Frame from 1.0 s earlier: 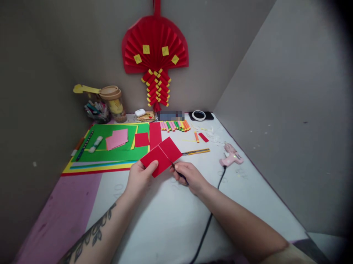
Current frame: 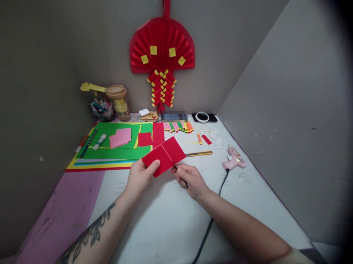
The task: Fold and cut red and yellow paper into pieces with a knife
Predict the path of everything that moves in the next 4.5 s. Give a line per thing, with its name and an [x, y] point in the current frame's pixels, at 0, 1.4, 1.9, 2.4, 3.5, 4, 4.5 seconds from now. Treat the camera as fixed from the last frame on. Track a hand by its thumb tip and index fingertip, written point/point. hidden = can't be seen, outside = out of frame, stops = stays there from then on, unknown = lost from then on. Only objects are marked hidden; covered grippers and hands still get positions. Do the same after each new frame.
red paper square: [158, 160] [161, 163] [161, 163] [161, 164] [163, 166] [163, 168] [165, 169]
red paper rectangle: [174, 150] [178, 153] [178, 153] [178, 155] [180, 157] [181, 159] [184, 161]
left hand: [160, 161]/[160, 158] [163, 165]/[162, 165] [162, 165]/[162, 166] [164, 166]/[164, 167] [165, 167]/[166, 169] [166, 168]/[167, 170] [169, 170]/[170, 171]
right hand: [177, 168]/[175, 176] [177, 169]/[178, 180] [177, 169]/[179, 181] [177, 170]/[178, 181] [178, 169]/[178, 183] [179, 169]/[178, 183] [179, 168]/[177, 175]

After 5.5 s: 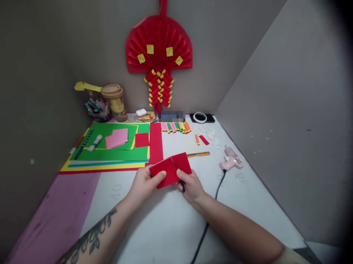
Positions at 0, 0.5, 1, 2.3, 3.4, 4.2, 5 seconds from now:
black thread snips: [179, 177] [181, 179] [185, 179] [183, 175] [184, 173] [183, 151] [183, 151]
red paper square: [164, 172] [164, 171] [166, 172] [167, 173] [145, 160] [166, 181] [156, 193]
red paper rectangle: [182, 164] [181, 162] [183, 164] [182, 160] [182, 156] [184, 129] [126, 134]
left hand: [167, 173]/[168, 173] [166, 172]/[168, 171] [170, 174]/[170, 174] [169, 173]/[170, 172] [145, 159]/[150, 152] [169, 185]/[172, 182] [153, 198]/[157, 193]
right hand: [177, 169]/[177, 175] [176, 168]/[177, 175] [177, 167]/[177, 173] [177, 165]/[175, 167] [182, 157]/[173, 165] [183, 132]/[183, 136] unknown

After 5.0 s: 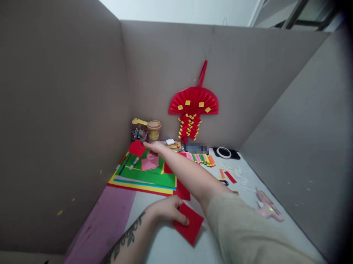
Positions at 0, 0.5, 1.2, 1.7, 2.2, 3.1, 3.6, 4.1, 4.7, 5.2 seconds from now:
red paper square: [189, 223] [177, 190] [138, 170] [149, 166] [151, 169] [155, 170] [158, 171] [159, 174] [164, 168] [155, 170]
red paper rectangle: [162, 158] [133, 156] stops
stack of pink and orange paper squares: [150, 162] [150, 162] [151, 165] [149, 167] [151, 170] [156, 168] [158, 173] [159, 176] [163, 170] [154, 172]
left hand: [187, 227]/[189, 223] [177, 190]/[179, 184] [137, 170]/[136, 166] [148, 167]/[141, 158] [151, 174]/[147, 164] [151, 170]/[153, 169] [153, 174]/[153, 174] [158, 175]/[157, 170] [163, 175]/[160, 170] [155, 170]/[148, 166]

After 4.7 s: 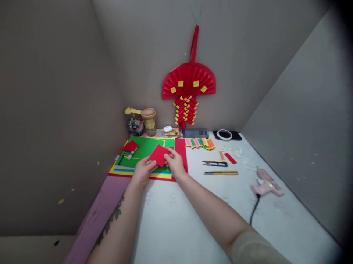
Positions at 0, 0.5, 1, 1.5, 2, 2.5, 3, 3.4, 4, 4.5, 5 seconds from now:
red paper square: [160, 155] [151, 158] [159, 158] [159, 158] [160, 158] [160, 159] [173, 144] [202, 158] [202, 183] [201, 180] [201, 191]
stack of pink and orange paper squares: [159, 157] [150, 160] [155, 159] [154, 159] [155, 160] [153, 161] [147, 153] [155, 153] stops
left hand: [159, 161]/[156, 157] [150, 158]/[144, 155] [155, 161]/[151, 158] [154, 160]/[151, 157] [153, 161]/[153, 155] [153, 162]/[153, 156] [145, 155]/[143, 151] [154, 151]/[147, 143] [200, 183]/[194, 188] [199, 185]/[195, 176] [198, 190]/[200, 185]
right hand: [164, 155]/[165, 148] [159, 160]/[159, 154] [161, 159]/[161, 153] [164, 157]/[166, 155] [165, 159]/[166, 155] [165, 159]/[165, 157] [177, 143]/[181, 145] [210, 160]/[215, 165] [211, 183]/[216, 189] [216, 182]/[215, 172] [213, 188]/[210, 180]

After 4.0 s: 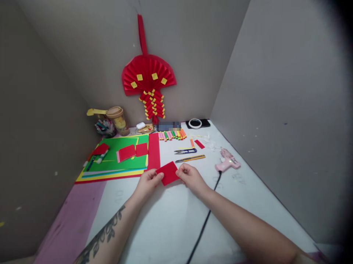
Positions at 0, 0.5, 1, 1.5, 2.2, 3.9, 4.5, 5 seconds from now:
red paper square: [168, 173] [167, 171] [169, 181] [162, 175] [160, 171] [173, 170] stops
stack of pink and orange paper squares: [126, 153] [126, 153] [126, 153] [126, 153] [126, 153] hidden [124, 153] [118, 154]
yellow utility knife: [191, 158] [191, 158] [191, 158] [188, 159] [199, 148] [206, 154] stops
left hand: [164, 173]/[161, 180] [164, 176]/[163, 168] [165, 181]/[168, 175] [162, 175]/[160, 168] [157, 178]/[156, 164] unknown
right hand: [176, 171]/[181, 175] [179, 170]/[179, 160] [179, 176]/[176, 169] [194, 160]/[190, 157] [202, 152]/[200, 148] [180, 177]/[175, 173] [177, 177]/[171, 172] [136, 139]/[136, 138]

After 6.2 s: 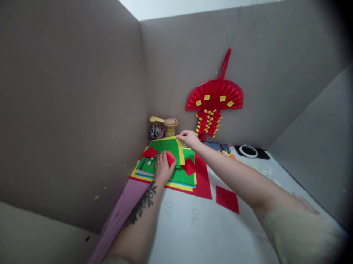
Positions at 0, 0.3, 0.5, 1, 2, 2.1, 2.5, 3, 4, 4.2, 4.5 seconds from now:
yellow paper sheet: [179, 148] [184, 135] [209, 135] [229, 190] [232, 207] [233, 210] [236, 214] [238, 212] [239, 215] stops
left hand: [174, 162]/[165, 151] [175, 164]/[166, 152] [179, 162]/[167, 148] [210, 190]/[205, 180] [215, 213]/[214, 201] [218, 219]/[217, 204] [215, 209]/[212, 198] [212, 208]/[210, 210] [213, 208]/[205, 210] stops
right hand: [177, 136]/[180, 138] [196, 122]/[197, 125] [239, 126]/[237, 129] [260, 198]/[254, 190] [265, 209]/[258, 207] [266, 206]/[257, 202] [259, 207]/[260, 211] [266, 203]/[265, 204] [269, 205]/[265, 201] [270, 204]/[266, 201] [270, 205]/[268, 201]

